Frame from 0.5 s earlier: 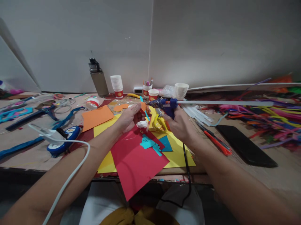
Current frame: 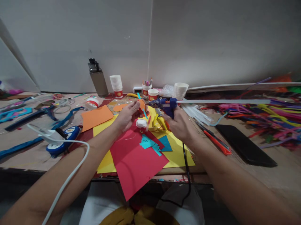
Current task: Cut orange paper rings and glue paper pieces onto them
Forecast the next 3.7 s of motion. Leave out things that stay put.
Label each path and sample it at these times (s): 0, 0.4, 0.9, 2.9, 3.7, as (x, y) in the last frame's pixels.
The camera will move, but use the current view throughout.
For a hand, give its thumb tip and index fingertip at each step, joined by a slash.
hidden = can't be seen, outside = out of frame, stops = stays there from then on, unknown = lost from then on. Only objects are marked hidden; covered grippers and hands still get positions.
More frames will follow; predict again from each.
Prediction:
left hand: (140, 102)/(144, 105) (141, 102)/(142, 101) (139, 101)/(140, 100) (134, 102)/(143, 104) (137, 105)/(148, 108)
right hand: (163, 112)/(160, 107) (162, 114)/(158, 109) (162, 114)/(160, 110) (160, 117)/(156, 112) unknown

